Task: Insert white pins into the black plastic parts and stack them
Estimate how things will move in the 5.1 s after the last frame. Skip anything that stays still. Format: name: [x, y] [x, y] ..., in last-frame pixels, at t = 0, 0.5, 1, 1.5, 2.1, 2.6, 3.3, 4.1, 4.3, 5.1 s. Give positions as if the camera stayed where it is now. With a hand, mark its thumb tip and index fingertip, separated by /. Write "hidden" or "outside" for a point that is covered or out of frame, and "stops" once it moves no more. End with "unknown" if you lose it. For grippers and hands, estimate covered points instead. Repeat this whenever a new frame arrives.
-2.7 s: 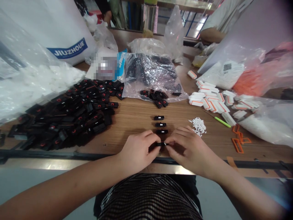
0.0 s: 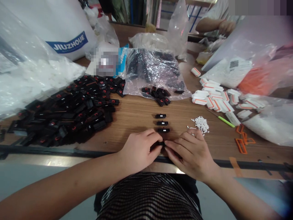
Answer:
small white pin: hidden hidden hidden hidden hidden [212, 134] [210, 131] [164, 144] [164, 144] [166, 146]
right hand: [170, 148]/[166, 146] [207, 131]/[205, 134] [212, 127]/[213, 132] [212, 130]/[212, 132] [213, 134]/[211, 135] [216, 134]/[216, 137] [211, 133]/[211, 133] [168, 144]/[167, 147] [167, 145]/[165, 147] [180, 141]/[175, 136]

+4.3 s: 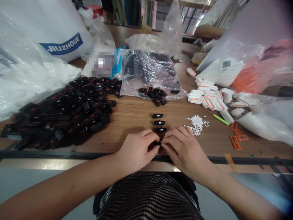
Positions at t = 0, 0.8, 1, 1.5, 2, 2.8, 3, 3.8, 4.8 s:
black plastic part: hidden hidden hidden hidden hidden hidden hidden [154, 93] [152, 105]
left hand: [157, 146]/[158, 144] [157, 148]/[158, 145] [157, 148]/[158, 146] [157, 149]/[158, 147] [157, 137]/[157, 140] [157, 104]/[159, 102] [152, 103]/[159, 102] [147, 100]/[151, 95] [150, 107]/[152, 104]
right hand: [164, 144]/[162, 146] [176, 139]/[171, 135] [202, 124]/[198, 123] [210, 122]/[207, 121] [212, 124]/[210, 124] [211, 124]/[209, 124] [211, 124]/[210, 124] [211, 124]/[212, 126] [214, 119]/[215, 120]

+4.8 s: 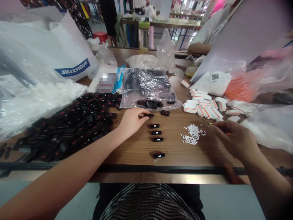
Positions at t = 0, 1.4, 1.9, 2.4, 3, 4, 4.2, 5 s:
black plastic part: [149, 116] [152, 118] [151, 119] [155, 119] [155, 119] [151, 118] [151, 118] [154, 118]
small white pin: [209, 125] [155, 118] [155, 118] [156, 119] [156, 119] hidden hidden hidden
left hand: [148, 118]/[149, 115] [153, 121]/[155, 117] [153, 121]/[155, 117] [153, 121]/[154, 118] [153, 121]/[154, 118] [152, 121]/[152, 119] [152, 122]/[153, 119] [147, 122]/[151, 115]
right hand: [208, 128]/[210, 129] [157, 117]/[158, 119] [159, 119]/[156, 120] unknown

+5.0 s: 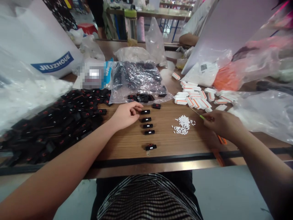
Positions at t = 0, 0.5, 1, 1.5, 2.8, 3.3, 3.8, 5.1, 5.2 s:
green-handled needle tool: [203, 117] [214, 116] [222, 112] [201, 128] [178, 134] [174, 135] [176, 135] [174, 141] [178, 136]
left hand: [138, 116]/[142, 109] [138, 107]/[139, 106] [150, 157]/[150, 143] [151, 146]/[153, 143] stops
right hand: [205, 120]/[202, 117] [210, 119]/[208, 116] [209, 110]/[209, 111] [184, 129]/[184, 130] [167, 130]/[165, 138] [162, 133]/[162, 144] [165, 131]/[162, 140] [162, 137]/[161, 146] [166, 131]/[164, 140]

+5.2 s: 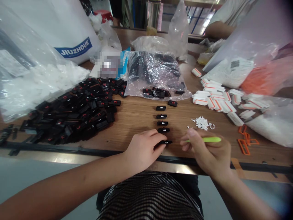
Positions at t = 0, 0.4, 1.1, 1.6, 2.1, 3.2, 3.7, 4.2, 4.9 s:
green-handled needle tool: [205, 140] [202, 127] [200, 128] [196, 131] [197, 130] [195, 120] [194, 120] [191, 121] [194, 123]
left hand: [164, 145]/[167, 141] [161, 133]/[163, 130] [163, 132]/[164, 130] [162, 133]/[164, 130] [162, 133]/[164, 130] [160, 127]/[162, 124] stops
right hand: [188, 132]/[184, 141] [189, 119]/[182, 128] [187, 120]/[181, 129] [182, 125]/[179, 133] [183, 123]/[178, 131] [183, 112]/[176, 123] [182, 113]/[176, 123] [178, 116]/[174, 125] [183, 115]/[177, 125]

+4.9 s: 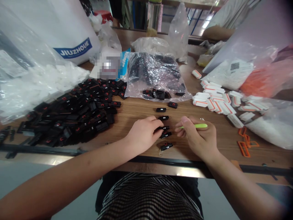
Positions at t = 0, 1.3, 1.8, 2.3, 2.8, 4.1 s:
black plastic part: [165, 128] [165, 128] [165, 129] [167, 127] [165, 130] [164, 134]
green-handled needle tool: [195, 126] [202, 122] [197, 125] [206, 120] [197, 121] [194, 114]
left hand: [161, 130]/[163, 129] [161, 131]/[163, 129] [162, 132]/[163, 130] [161, 131]/[163, 125] [164, 131]/[168, 129] [163, 122]/[165, 119]
right hand: [183, 117]/[178, 128] [188, 114]/[181, 125] [185, 116]/[179, 128] [194, 111]/[187, 122] [186, 113]/[181, 124] [184, 106]/[177, 116]

